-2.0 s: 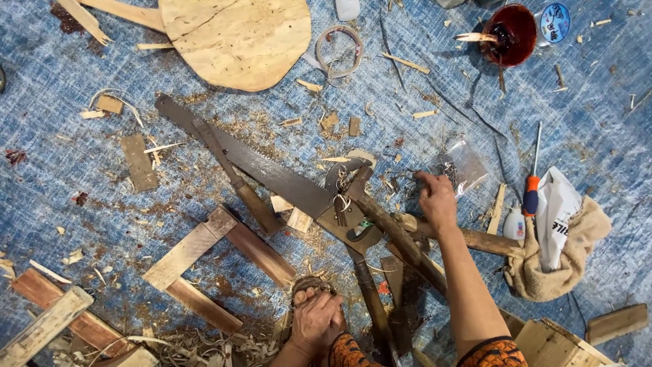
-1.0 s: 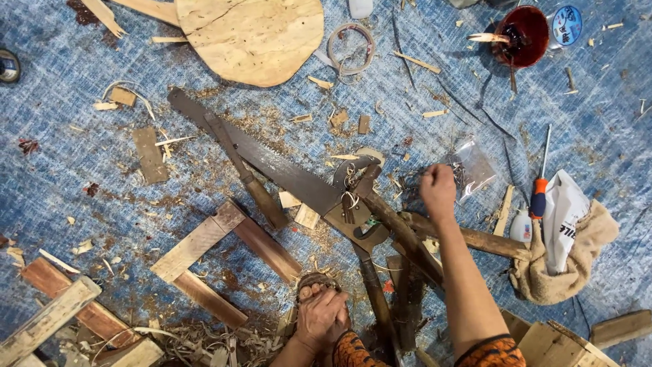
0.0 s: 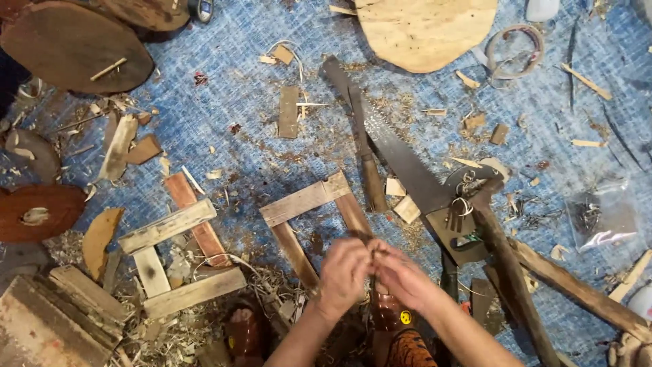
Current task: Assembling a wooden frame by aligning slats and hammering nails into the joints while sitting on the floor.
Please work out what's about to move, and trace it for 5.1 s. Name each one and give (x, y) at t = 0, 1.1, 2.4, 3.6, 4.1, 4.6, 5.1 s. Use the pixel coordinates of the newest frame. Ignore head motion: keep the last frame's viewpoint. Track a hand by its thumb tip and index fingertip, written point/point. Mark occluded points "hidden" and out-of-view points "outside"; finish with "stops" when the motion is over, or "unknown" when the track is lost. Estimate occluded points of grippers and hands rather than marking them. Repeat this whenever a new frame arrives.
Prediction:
claw hammer with rough wooden handle: (506, 263) (506, 263) (419, 231) (373, 221) (379, 220) (386, 216) (380, 220)
left hand: (365, 255)/(368, 255) (330, 192)/(331, 188) (339, 183)/(340, 183) (340, 184)/(339, 184) (340, 182)/(339, 186) (344, 190)/(334, 169) (346, 195)/(334, 174)
right hand: (379, 253)/(374, 252) (405, 215)/(402, 191) (409, 238)/(410, 229) (372, 231)/(382, 206) (379, 232)/(388, 208) (374, 232)/(389, 210) (380, 237)/(391, 211)

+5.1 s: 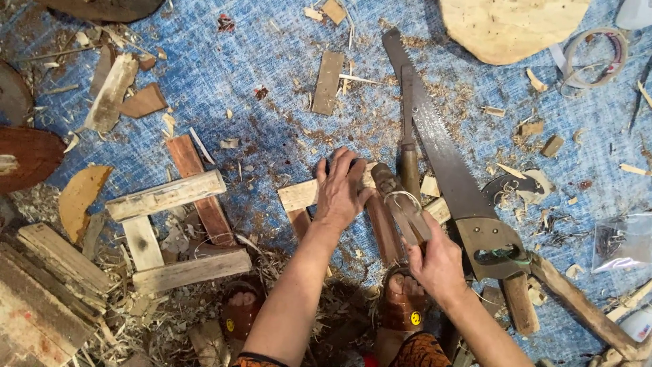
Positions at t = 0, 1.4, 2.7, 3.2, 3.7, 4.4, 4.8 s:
claw hammer with rough wooden handle: (410, 220) (394, 225) (410, 225) (444, 235) (438, 234) (412, 221) (397, 208)
left hand: (376, 188)/(366, 162) (366, 186)/(363, 163) (363, 190)/(359, 162) (374, 191)/(376, 170) (375, 194)/(368, 149) (362, 190)/(356, 162) (361, 188)/(355, 161)
right hand: (411, 240)/(423, 212) (396, 232)/(404, 207) (405, 237)/(416, 212) (437, 244)/(446, 219) (433, 245)/(444, 220) (404, 238)/(418, 214) (392, 222)/(407, 196)

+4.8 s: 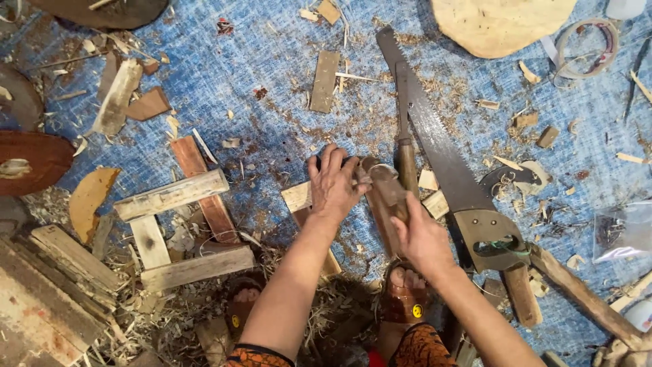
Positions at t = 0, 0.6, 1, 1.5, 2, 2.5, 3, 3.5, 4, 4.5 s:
claw hammer with rough wooden handle: (398, 207) (408, 215) (397, 209) (402, 205) (475, 211) (485, 221) (496, 253) stops
U-shaped wooden frame with reddish-brown legs: (331, 198) (330, 198) (328, 199) (329, 196) (329, 194) (315, 198) (327, 208) stops
mallet-like tool with thick wooden handle: (589, 297) (589, 297) (589, 297) (589, 297) (589, 297) (589, 297) (589, 297) (589, 297) (589, 297) (577, 328)
left hand: (362, 188)/(354, 162) (367, 184)/(358, 160) (361, 181)/(357, 160) (364, 180)/(356, 158) (367, 185)/(354, 156) (340, 189)/(330, 160) (387, 318)/(394, 309) (391, 313)/(397, 310) (390, 314)/(402, 309) (395, 315)/(406, 310)
right hand: (393, 220)/(407, 194) (404, 234)/(416, 206) (394, 222)/(406, 193) (398, 225)/(413, 196) (447, 218)/(475, 207) (487, 227)/(499, 204) (577, 242)/(577, 228) (557, 234)/(572, 226) (573, 248)/(568, 240) (576, 281)/(567, 271)

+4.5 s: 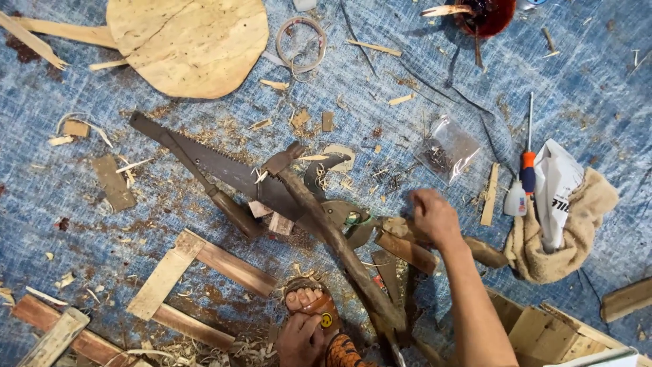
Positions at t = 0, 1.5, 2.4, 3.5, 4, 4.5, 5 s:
claw hammer with rough wooden handle: (328, 230) (328, 230) (328, 230) (336, 220) (300, 256) (262, 268) (254, 264)
mallet-like tool with thick wooden handle: (446, 242) (435, 234) stops
left hand: (315, 329)/(318, 318) (319, 328)/(321, 320) (276, 310)/(273, 298) (197, 253)/(200, 250) (204, 249)/(205, 249) stops
right hand: (420, 206)/(412, 203) (404, 193)/(403, 187) (287, 301)/(276, 294) (338, 239)/(342, 206) (306, 285)/(297, 244) (269, 287)/(272, 253) (267, 278)/(265, 245)

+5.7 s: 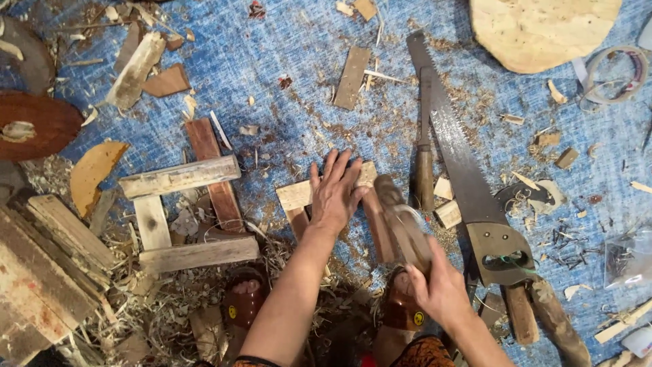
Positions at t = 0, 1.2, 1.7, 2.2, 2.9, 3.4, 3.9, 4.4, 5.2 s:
claw hammer with rough wooden handle: (413, 236) (397, 228) (393, 224) (415, 234) (559, 238) (522, 259) stops
U-shaped wooden frame with reddish-brown legs: (330, 199) (329, 196) (327, 197) (326, 199) (350, 223) (414, 259) (320, 295) (279, 255) (298, 270)
U-shaped pale wooden frame: (166, 220) (166, 220) (166, 220) (166, 220) (166, 220) (166, 220) (185, 212) (287, 209) (308, 224)
left hand: (366, 186)/(361, 158) (354, 189)/(358, 157) (342, 188)/(357, 159) (354, 188)/(355, 159) (385, 212)/(385, 188) (187, 250)/(188, 243) (172, 238)/(180, 218) (243, 281)/(258, 206) (268, 293)/(259, 234)
right hand: (413, 265)/(430, 232) (401, 253)/(415, 225) (402, 250)/(414, 222) (409, 260)/(425, 225) (516, 256)/(546, 230) (480, 262)/(466, 238) (380, 273)/(367, 249) (334, 225)/(327, 208) (344, 245)/(337, 200)

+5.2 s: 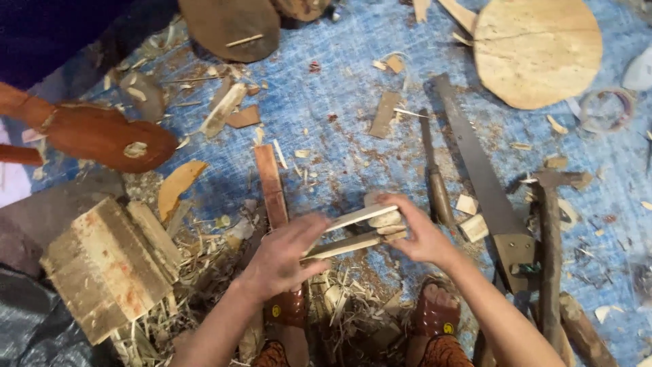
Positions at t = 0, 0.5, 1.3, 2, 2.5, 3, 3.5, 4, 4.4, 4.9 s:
U-shaped wooden frame with reddish-brown legs: (351, 245) (353, 234) (352, 242) (356, 240) (356, 239) (348, 250) (330, 206) (295, 201) (295, 207) (301, 218)
U-shaped pale wooden frame: (357, 216) (348, 210) (331, 215) (338, 217) (338, 215) (335, 226) (315, 184) (293, 194) (294, 200) (304, 214)
left hand: (327, 264)/(325, 211) (316, 230)/(312, 200) (306, 245)/(306, 232) (306, 235)/(321, 230) (305, 234)/(319, 228) (319, 267)/(311, 247) (300, 230)/(301, 219) (278, 230)/(287, 223) (282, 237)/(291, 231) (321, 269)/(338, 246)
right hand: (384, 239)/(378, 201) (394, 236)/(403, 204) (388, 231)/(393, 216) (391, 224)/(390, 212) (390, 224)/(389, 212) (384, 245)/(387, 228) (361, 178)/(360, 168) (346, 268)/(339, 258) (351, 260)/(343, 256) (356, 261)/(353, 263)

